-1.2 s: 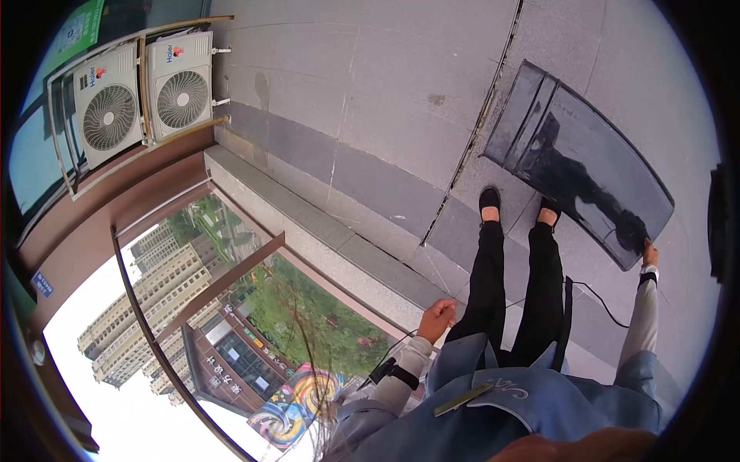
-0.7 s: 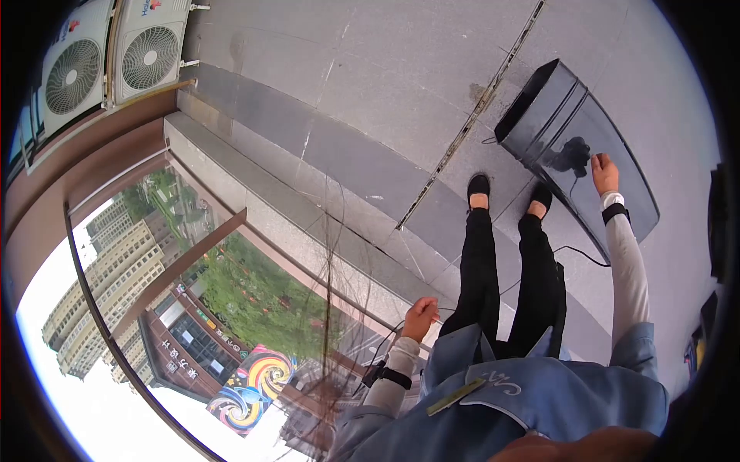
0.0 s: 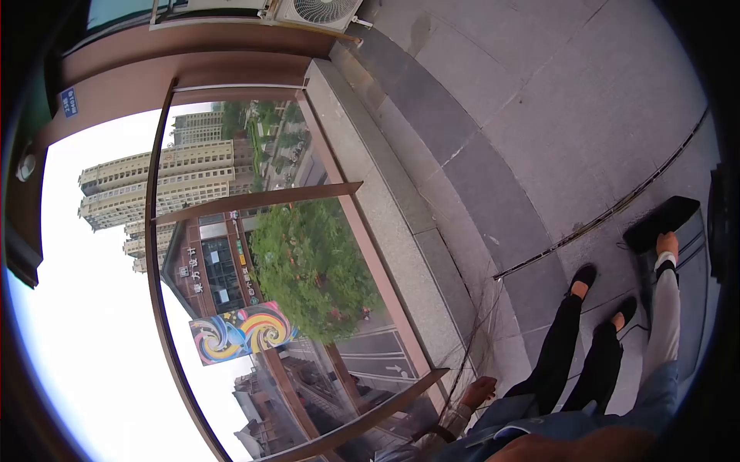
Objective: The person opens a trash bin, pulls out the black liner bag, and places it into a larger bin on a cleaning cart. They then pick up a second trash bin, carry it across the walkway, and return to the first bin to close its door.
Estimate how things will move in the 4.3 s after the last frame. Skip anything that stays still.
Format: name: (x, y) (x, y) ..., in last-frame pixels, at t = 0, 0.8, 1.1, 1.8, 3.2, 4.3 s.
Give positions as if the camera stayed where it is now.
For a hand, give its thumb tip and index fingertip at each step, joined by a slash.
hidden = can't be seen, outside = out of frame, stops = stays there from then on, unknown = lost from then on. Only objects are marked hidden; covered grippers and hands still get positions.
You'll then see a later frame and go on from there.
black rectangular trash bin: (673, 260) hidden hidden hidden (612, 461) hidden
left hand: (493, 380)/(496, 382) (489, 341)/(491, 339) (521, 352)/(522, 348) (613, 398)/(610, 396) unknown

